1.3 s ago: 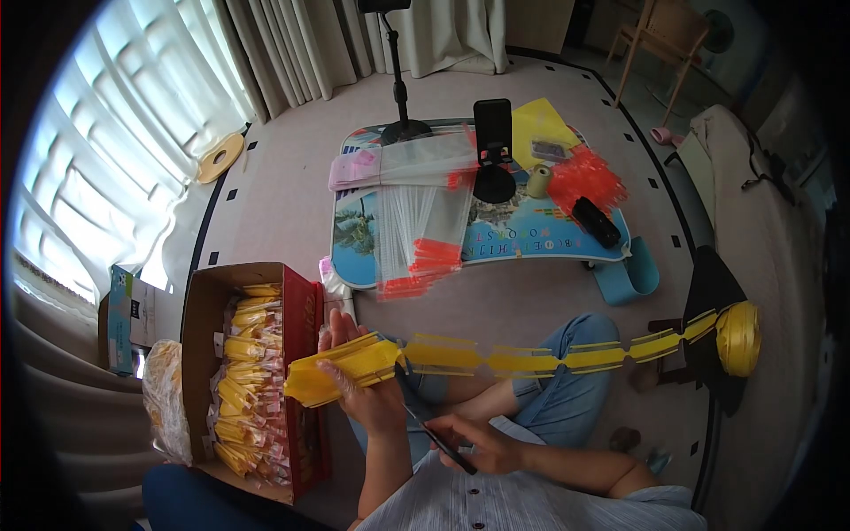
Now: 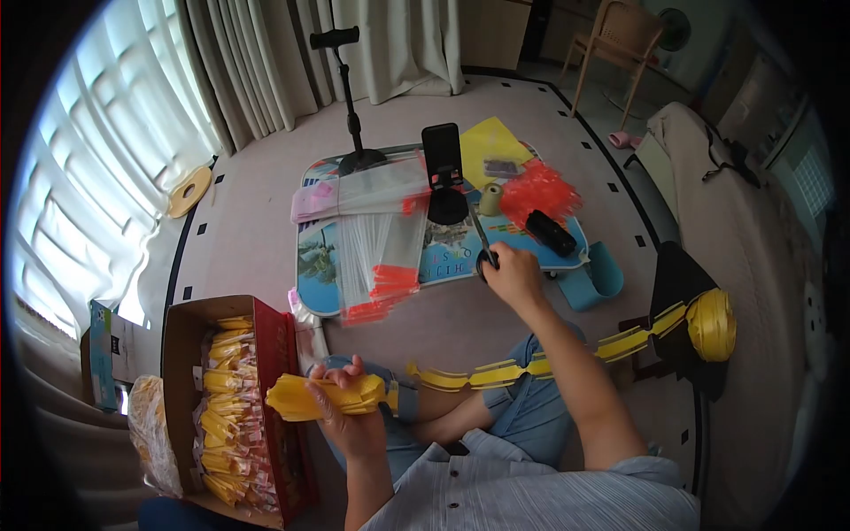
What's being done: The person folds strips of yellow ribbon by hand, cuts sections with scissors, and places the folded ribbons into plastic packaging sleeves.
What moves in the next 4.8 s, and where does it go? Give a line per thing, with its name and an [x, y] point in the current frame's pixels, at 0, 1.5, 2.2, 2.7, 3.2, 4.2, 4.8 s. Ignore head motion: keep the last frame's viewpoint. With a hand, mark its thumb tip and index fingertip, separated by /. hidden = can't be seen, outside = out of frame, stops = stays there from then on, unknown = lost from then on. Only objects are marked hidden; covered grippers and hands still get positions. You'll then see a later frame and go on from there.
folded yellow ribbon bundle: [327, 396] [321, 416] [335, 409] [423, 355] [465, 323] [460, 336] [424, 359]
clear plastic sleeve with white header: hidden hidden hidden hidden [375, 239] [400, 363] [396, 392]
left hand: [306, 390]/[323, 364] [302, 408]/[319, 385] [291, 407]/[311, 385] [386, 322]/[415, 327] [394, 261]/[391, 249] [402, 392]/[397, 376] [422, 419]/[431, 422]
right hand: [487, 261]/[493, 252] [371, 406]/[386, 401] [378, 411]/[380, 401] [419, 351]/[420, 341] [470, 317]/[468, 320] [458, 324]/[445, 323] [422, 357]/[420, 353]

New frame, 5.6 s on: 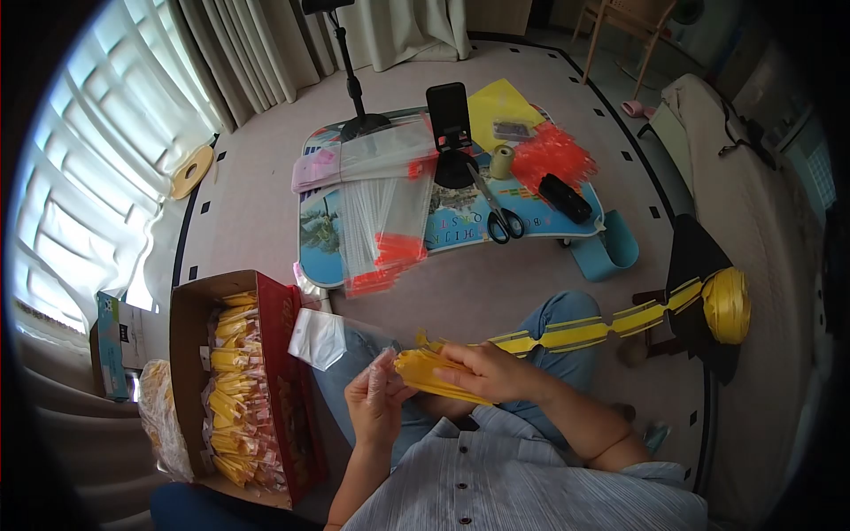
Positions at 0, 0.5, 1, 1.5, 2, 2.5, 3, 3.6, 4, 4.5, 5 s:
folded yellow ribbon bundle: [442, 374] [450, 369] [453, 369] [437, 361] [429, 357] [417, 359] [397, 365] [370, 376] [333, 370] [225, 455] [215, 471]
clear plastic sleeve with white header: [348, 349] [362, 345] [375, 368] [381, 362] [391, 356] [382, 356] [368, 358] [353, 371] [320, 367] [229, 454] [215, 471]
long yellow ribbon strip: [571, 335] [571, 335] [571, 335] [571, 335] [571, 335] [571, 335] [571, 335] [571, 335] [571, 335] [555, 335] [454, 377]
yellow ribbon roll on holder: [726, 305] [726, 305] [726, 305] [726, 305] [726, 305] [726, 305] [726, 305] [726, 305] [726, 305] [726, 305] [720, 323]
left hand: [370, 370]/[389, 354] [389, 373]/[409, 356] [412, 370]/[413, 346] [398, 356]/[412, 348] [391, 349]/[407, 341] [385, 350]/[403, 342] [396, 361]/[425, 339] [448, 375]/[461, 351] [362, 363]/[384, 342] [211, 448]/[184, 463] [388, 427]/[347, 351]
right hand: [439, 375]/[442, 363] [442, 372]/[441, 321] [446, 359]/[447, 314] [451, 368]/[450, 296] [487, 370]/[469, 364] [486, 372]/[469, 369] [468, 379]/[452, 369] [463, 383]/[450, 380] [467, 381]/[451, 379] [482, 350]/[493, 345] [358, 392]/[357, 385]

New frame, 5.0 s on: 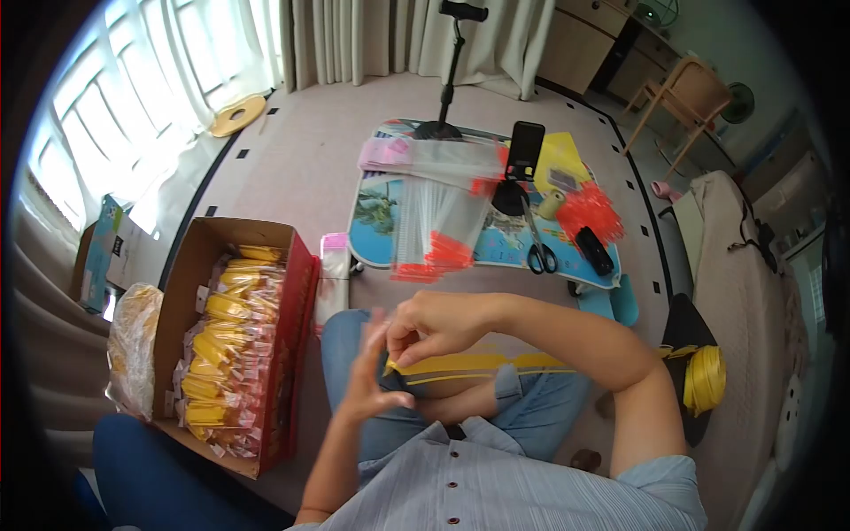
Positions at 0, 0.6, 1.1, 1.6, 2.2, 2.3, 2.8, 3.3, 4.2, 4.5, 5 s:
black-handled scissors: [537, 244] [537, 244] [537, 244] [537, 244] [537, 244] [537, 244] [537, 244] [537, 244] [537, 244] [534, 239] [496, 419]
folded yellow ribbon bundle: hidden [314, 351] [339, 357] [413, 368] [256, 347] [315, 350] [397, 368] [240, 350] [410, 362] [405, 354] [365, 336]
long yellow ribbon strip: [511, 365] [504, 376] [493, 374] [522, 388] [476, 371] [494, 377] [516, 392] [463, 383] [564, 387] [574, 379] [545, 377]
left hand: [416, 409]/[388, 328] [276, 340]/[300, 299] [318, 359]/[350, 319] [427, 364]/[424, 322] [244, 330]/[256, 315] [314, 340]/[334, 322] [403, 366]/[407, 322] [220, 334]/[233, 307] [415, 351]/[426, 332] [404, 340]/[417, 323] [346, 323]/[366, 298]
right hand: [408, 366]/[404, 360] [401, 318]/[398, 328] [414, 361]/[416, 355] [387, 352]/[383, 340] [444, 376]/[449, 373] [420, 377]/[420, 367] [376, 344]/[360, 337] [442, 382]/[442, 378] [492, 273]/[493, 259] [548, 256]/[549, 251] [503, 442]/[483, 403]

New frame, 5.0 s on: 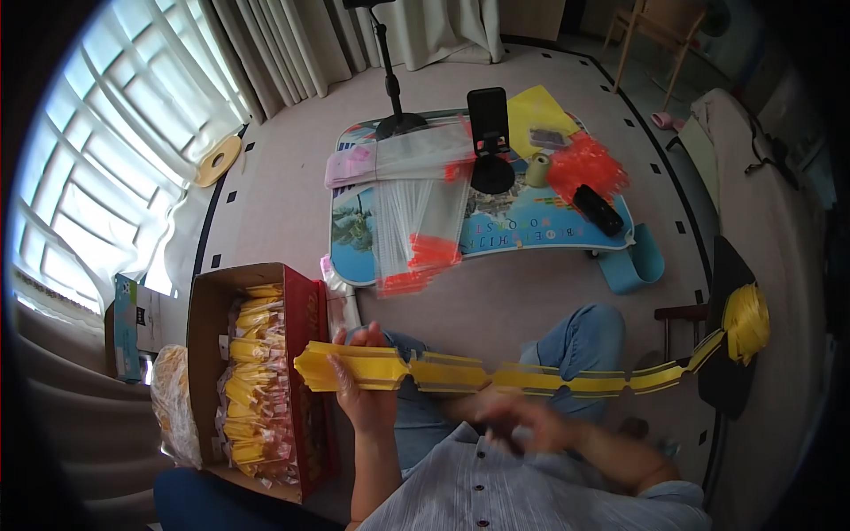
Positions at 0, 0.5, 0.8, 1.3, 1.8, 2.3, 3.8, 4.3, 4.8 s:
black-handled scissors: [499, 430] [437, 421] [432, 430] [436, 421] [514, 214] [523, 223] stops
folded yellow ribbon bundle: [349, 368] [353, 374] [347, 373] [361, 380] [360, 381] [382, 401] [367, 395] [473, 300] [502, 281]
long yellow ribbon strip: [545, 382] [553, 384] [551, 383] [613, 389] stops
left hand: [327, 360]/[343, 330] [332, 372]/[329, 330] [320, 372]/[317, 331] [333, 381]/[329, 338] [330, 373]/[347, 336] [343, 370]/[361, 327] [283, 386]/[310, 375] [411, 238]/[436, 218] [448, 278]/[449, 260]
right hand: [508, 454]/[484, 415] [446, 449]/[429, 412] [444, 460]/[429, 421] [440, 450]/[432, 417] [523, 229]/[528, 229] [446, 421]/[427, 424] [402, 388]/[409, 377] [482, 298]/[483, 291] [502, 268]/[493, 271]

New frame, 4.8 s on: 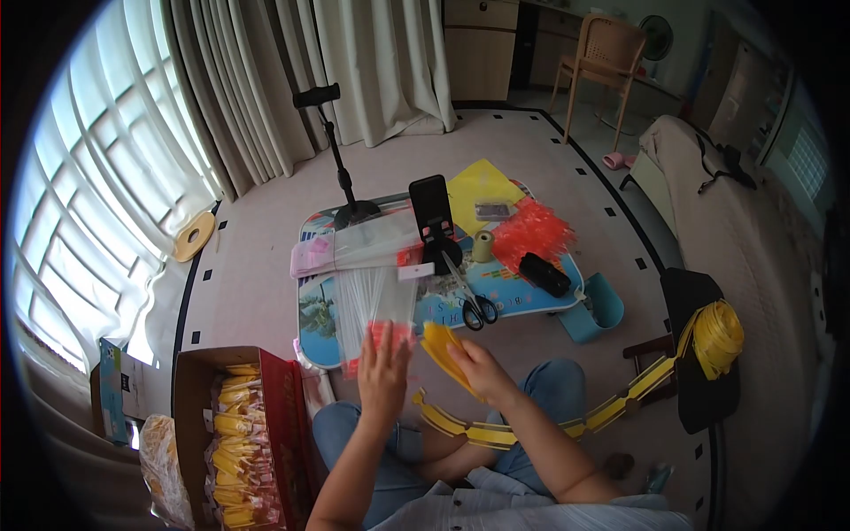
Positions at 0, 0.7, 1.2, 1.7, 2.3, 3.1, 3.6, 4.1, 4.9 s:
folded yellow ribbon bundle: [452, 357] [426, 432] [426, 439] [419, 438] [410, 436] [403, 432] [398, 428] [387, 436] [382, 440]
clear plastic sleeve with white header: [402, 305] [352, 418] [334, 423] [332, 421] [360, 421] [365, 424] [358, 413] [348, 429] [359, 432]
left hand: [402, 359]/[402, 343] [370, 425]/[382, 427] [351, 429]/[357, 426] [356, 433]/[365, 426] [377, 434]/[386, 427] [362, 425]/[371, 421] [388, 434]/[413, 431] [388, 433]/[413, 420] [398, 439]/[423, 419]
right hand: [449, 346]/[443, 348] [427, 424]/[430, 420] [427, 433]/[433, 432] [419, 433]/[422, 429] [410, 434]/[418, 380] [447, 450]/[425, 443] [441, 446]/[427, 438] [434, 452]/[420, 447] [431, 454]/[417, 453]

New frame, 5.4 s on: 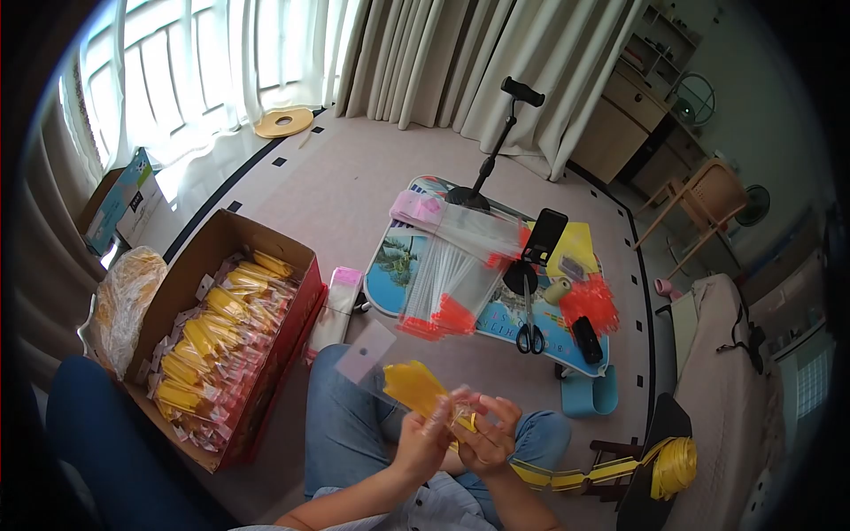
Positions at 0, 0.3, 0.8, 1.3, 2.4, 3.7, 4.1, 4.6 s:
folded yellow ribbon bundle: [425, 394] [423, 395] [392, 370] [385, 372] [181, 378] [192, 402] stops
clear plastic sleeve with white header: [406, 384] [408, 385] [381, 365] [375, 367] [185, 381] [193, 404] stops
long yellow ribbon strip: [578, 479] [578, 479] [578, 479] [578, 479] [499, 466] [455, 442] [480, 435] [495, 443]
left hand: [438, 399]/[462, 392] [435, 395]/[457, 391] [403, 381]/[410, 363] [405, 388]/[401, 358] [180, 370]/[144, 359] [239, 342]/[257, 329] [340, 404]/[387, 367] [423, 434]/[438, 360]
right hand: [458, 430]/[453, 424] [458, 424]/[453, 422] [464, 422]/[459, 412] [444, 412]/[429, 399] [443, 438]/[451, 438] [423, 411]/[426, 429] [413, 400]/[414, 396] [402, 384]/[402, 375]

